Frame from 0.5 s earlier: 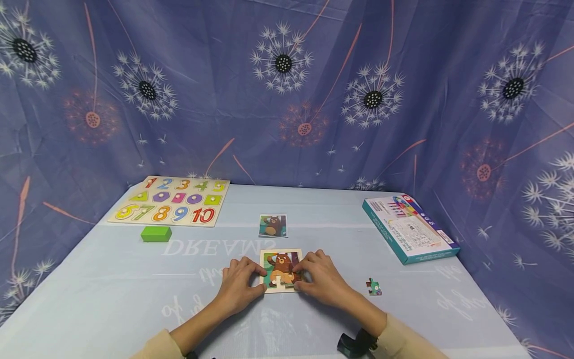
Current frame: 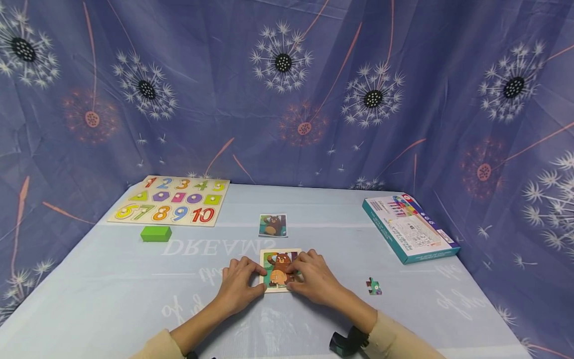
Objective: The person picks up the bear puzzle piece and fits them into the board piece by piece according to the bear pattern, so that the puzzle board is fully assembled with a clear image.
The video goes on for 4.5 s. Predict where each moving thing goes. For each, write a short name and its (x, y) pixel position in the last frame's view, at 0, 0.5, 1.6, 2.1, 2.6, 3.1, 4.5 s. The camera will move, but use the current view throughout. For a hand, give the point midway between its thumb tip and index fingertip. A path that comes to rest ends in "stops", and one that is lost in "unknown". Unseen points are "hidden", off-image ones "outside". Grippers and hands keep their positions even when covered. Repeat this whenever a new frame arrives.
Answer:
left hand: (264, 285) (264, 285) (277, 285) stops
right hand: (287, 284) (286, 284) (286, 284) (286, 285) (286, 285) (287, 285) (361, 281)

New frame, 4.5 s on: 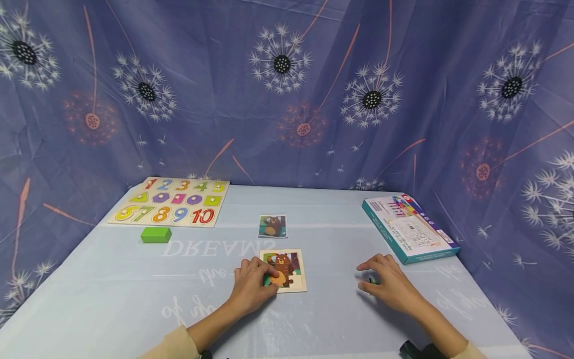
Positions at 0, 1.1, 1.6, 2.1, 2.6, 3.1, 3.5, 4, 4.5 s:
teal and brown corner puzzle piece: (372, 284) (373, 287) (373, 288) (368, 284) (347, 276) (317, 271) (304, 277) (298, 279) (297, 280)
right hand: (360, 281) (380, 292) (380, 292) (375, 290) (353, 281) (323, 277) (309, 281) (302, 284) (300, 285)

